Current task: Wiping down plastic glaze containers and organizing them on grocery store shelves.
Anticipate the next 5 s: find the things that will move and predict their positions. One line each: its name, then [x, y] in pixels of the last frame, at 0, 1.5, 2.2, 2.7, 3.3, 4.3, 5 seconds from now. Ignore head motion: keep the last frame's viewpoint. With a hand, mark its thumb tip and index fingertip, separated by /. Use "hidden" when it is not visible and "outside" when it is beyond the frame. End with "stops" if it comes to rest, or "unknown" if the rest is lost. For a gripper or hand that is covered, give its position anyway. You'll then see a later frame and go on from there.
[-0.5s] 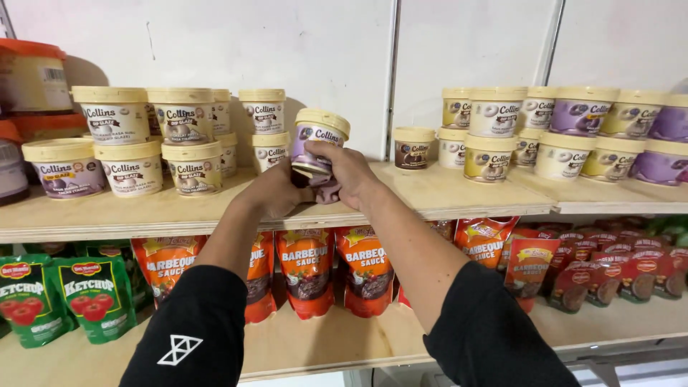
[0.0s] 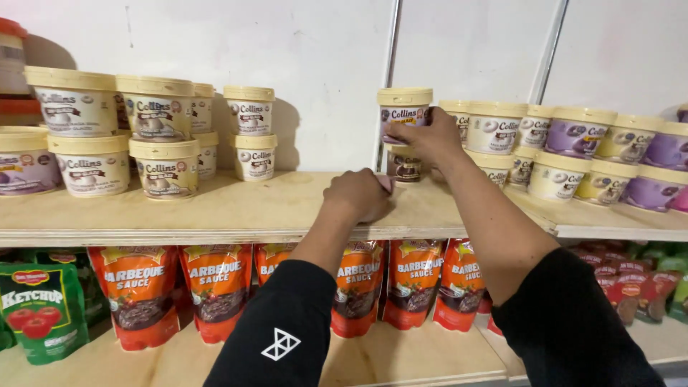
pink wiping cloth: [384, 184] [371, 177] [371, 178] [367, 176] [357, 173] hidden [323, 109]
small white Collins glaze tub: [249, 110] [249, 110] [249, 110] [249, 110] [249, 110] [244, 104] [286, 118]
left hand: [390, 205]/[369, 190] [379, 196]/[355, 188] [381, 196]/[358, 191] [370, 191]/[354, 188] [353, 186]/[349, 184] [254, 136]/[227, 67] [301, 148]/[252, 90]
right hand: [388, 128]/[407, 117] [394, 125]/[414, 116] [398, 123]/[402, 118] [391, 159]/[410, 138] [361, 179]/[351, 163] [329, 206]/[305, 195] [322, 124]/[329, 111]

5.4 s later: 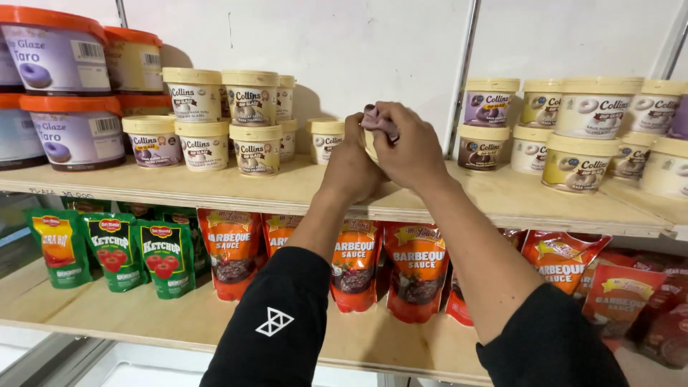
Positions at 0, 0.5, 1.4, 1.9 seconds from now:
pink wiping cloth: [377, 121] [389, 122] [379, 135] [397, 132]
small white Collins glaze tub: [372, 143] [379, 150] [380, 154] [385, 148]
left hand: [388, 172]/[358, 119] [402, 181]/[376, 123] [388, 176]/[374, 136] [394, 184]/[381, 135]
right hand: [381, 129]/[382, 112] [393, 122]/[398, 102] [370, 157]/[379, 123] [374, 159]/[397, 132]

